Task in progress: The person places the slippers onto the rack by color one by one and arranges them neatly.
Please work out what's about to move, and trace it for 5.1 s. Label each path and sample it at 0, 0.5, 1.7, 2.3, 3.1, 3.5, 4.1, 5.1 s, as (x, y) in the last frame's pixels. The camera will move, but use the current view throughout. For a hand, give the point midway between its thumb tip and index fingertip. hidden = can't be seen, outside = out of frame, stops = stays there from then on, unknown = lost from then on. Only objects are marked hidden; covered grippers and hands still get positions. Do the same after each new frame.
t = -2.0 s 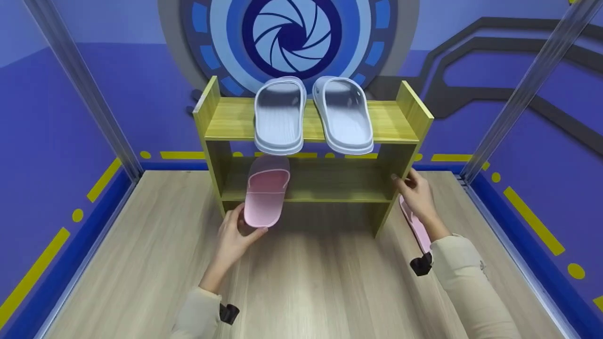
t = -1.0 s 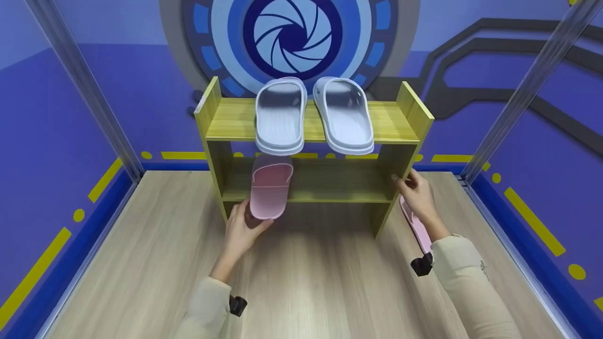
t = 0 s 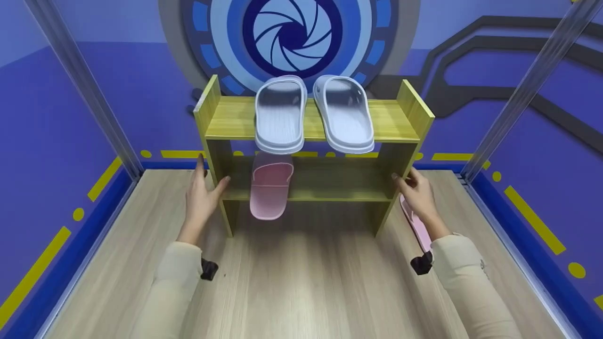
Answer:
right hand: (398, 176) (397, 175) (430, 178) (438, 222) (436, 243) (435, 243) (439, 239) (434, 240)

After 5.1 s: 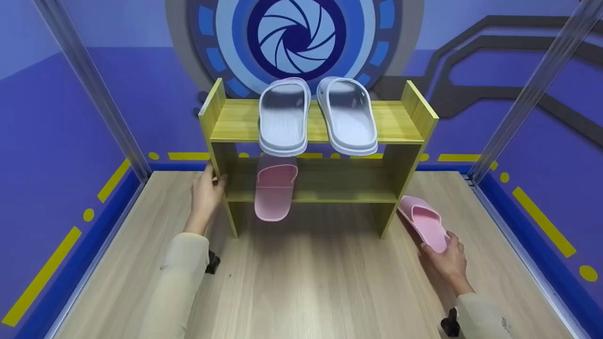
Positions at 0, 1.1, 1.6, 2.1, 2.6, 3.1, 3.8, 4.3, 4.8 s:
pink slipper: (424, 224) (430, 244) (430, 257) (411, 256) (391, 244) (379, 220) (371, 199) (364, 196) (359, 195)
right hand: (439, 242) (462, 257) (460, 265) (443, 262) (424, 249) (414, 235) (402, 221) (394, 218) (387, 218)

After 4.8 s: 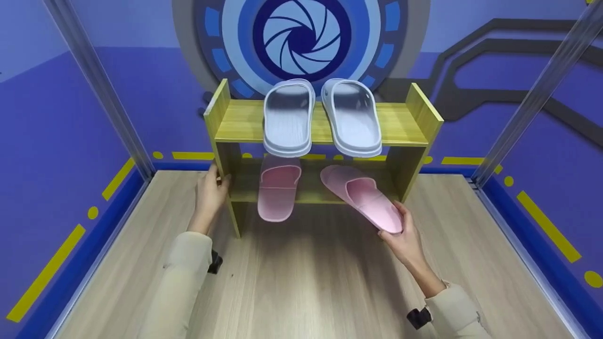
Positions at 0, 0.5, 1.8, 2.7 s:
pink slipper: (363, 197) (359, 193) (345, 187) (343, 186)
right hand: (390, 220) (378, 218) (360, 219) (360, 216)

